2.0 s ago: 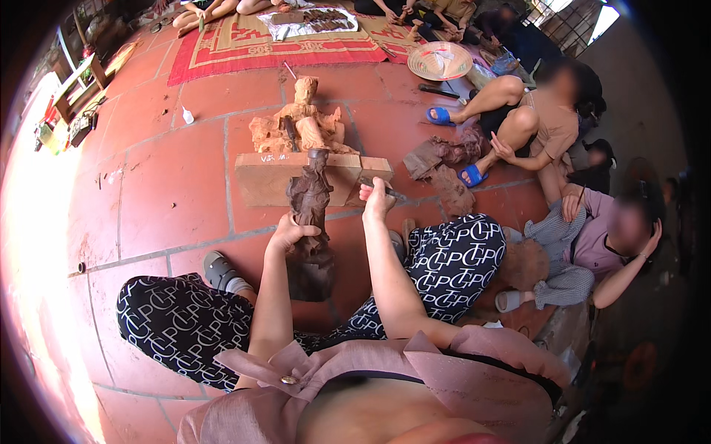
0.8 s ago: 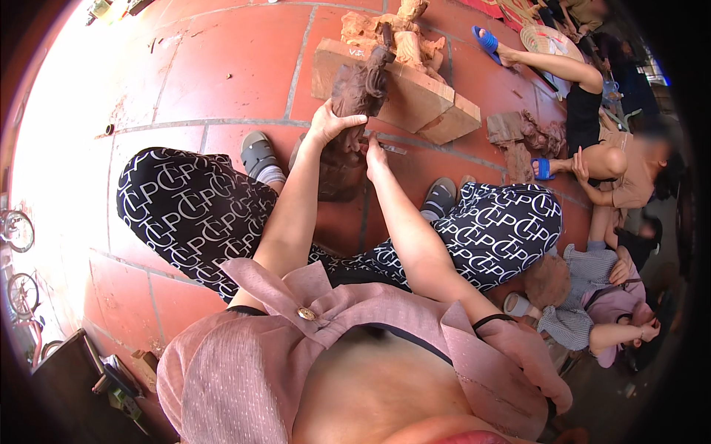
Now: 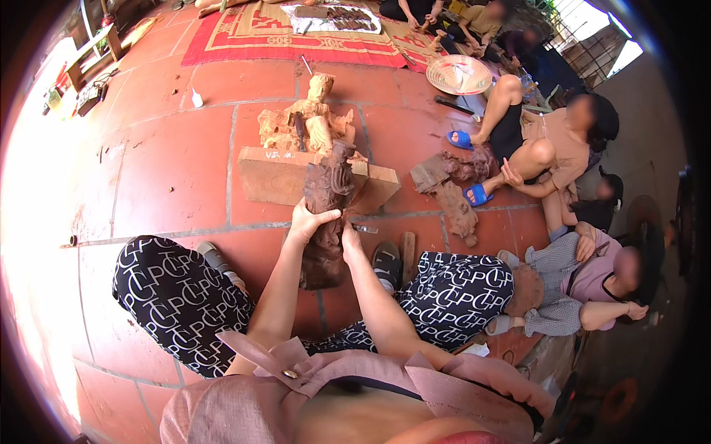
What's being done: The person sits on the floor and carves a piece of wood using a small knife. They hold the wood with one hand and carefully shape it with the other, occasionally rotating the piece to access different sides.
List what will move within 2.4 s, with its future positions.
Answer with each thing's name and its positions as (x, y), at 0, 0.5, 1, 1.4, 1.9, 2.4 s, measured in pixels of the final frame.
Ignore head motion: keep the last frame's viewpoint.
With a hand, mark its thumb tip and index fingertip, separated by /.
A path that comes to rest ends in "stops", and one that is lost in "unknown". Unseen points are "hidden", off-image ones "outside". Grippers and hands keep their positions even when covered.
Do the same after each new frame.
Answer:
dark brown carved wooden statue: (325, 214) (343, 214) (342, 233) stops
small flat metal carving knife: (357, 226) (348, 230) (359, 226) (378, 225) (377, 200) hidden
left hand: (338, 212)/(319, 194) (326, 213)/(319, 201) (263, 185)/(270, 195) (288, 161)/(289, 169) (389, 210)/(386, 182) (355, 175)/(354, 162)
right hand: (347, 214)/(340, 226) (344, 219)/(339, 228) (358, 218)/(348, 220) (375, 211)/(364, 211) (361, 192)/(353, 190) (342, 187)/(340, 184)

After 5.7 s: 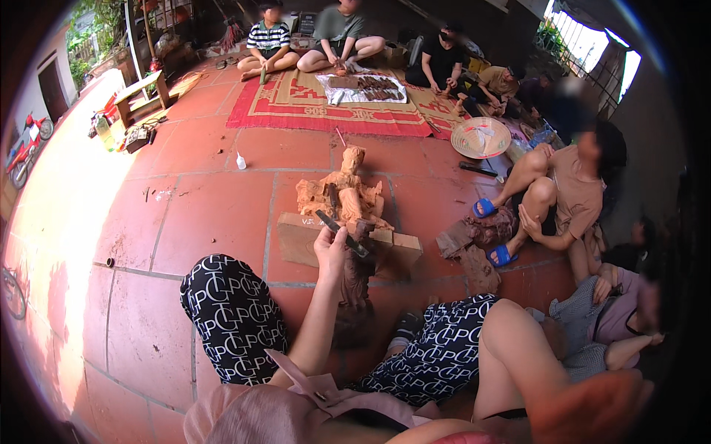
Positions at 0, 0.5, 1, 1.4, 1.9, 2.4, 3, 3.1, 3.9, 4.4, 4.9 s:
small flat metal carving knife: (341, 233) (341, 236) (341, 233) (335, 228) (338, 228) (340, 228) (341, 234) (337, 234) (327, 238) (330, 238) (356, 223)
left hand: (343, 227)/(344, 226) (341, 229)/(341, 227) (341, 227)/(342, 223) (337, 224)/(338, 220) (340, 222)/(344, 223) (339, 224)/(344, 228) (338, 224)/(339, 227) (333, 222)/(332, 220) (320, 222)/(321, 217) (322, 218)/(323, 213) (326, 223)/(325, 217)

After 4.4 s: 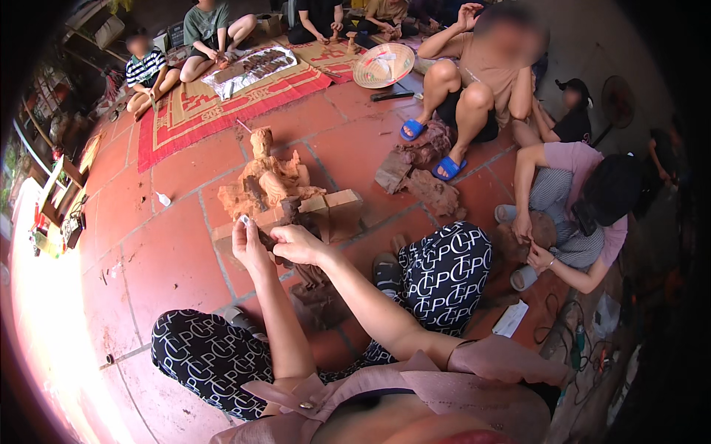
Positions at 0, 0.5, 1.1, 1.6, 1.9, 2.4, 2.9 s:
dark brown carved wooden statue: (310, 274) (310, 274) (310, 274) (307, 263) (306, 265) (308, 258) (309, 259)
small flat metal carving knife: (263, 235) (281, 209) (311, 193) (328, 190) (321, 186) (328, 196) (321, 205)
left hand: (246, 220)/(246, 214) (253, 223)/(250, 217) (254, 221)/(251, 217) (292, 231)/(273, 231) (302, 234)/(276, 231) (317, 231)/(275, 234) (313, 232)/(274, 235)
right hand: (276, 248)/(276, 248) (290, 223)/(283, 222) (309, 192)/(299, 191) (325, 184)/(319, 190) (312, 186)/(315, 189) (318, 195)/(318, 192) (311, 198)/(312, 198)

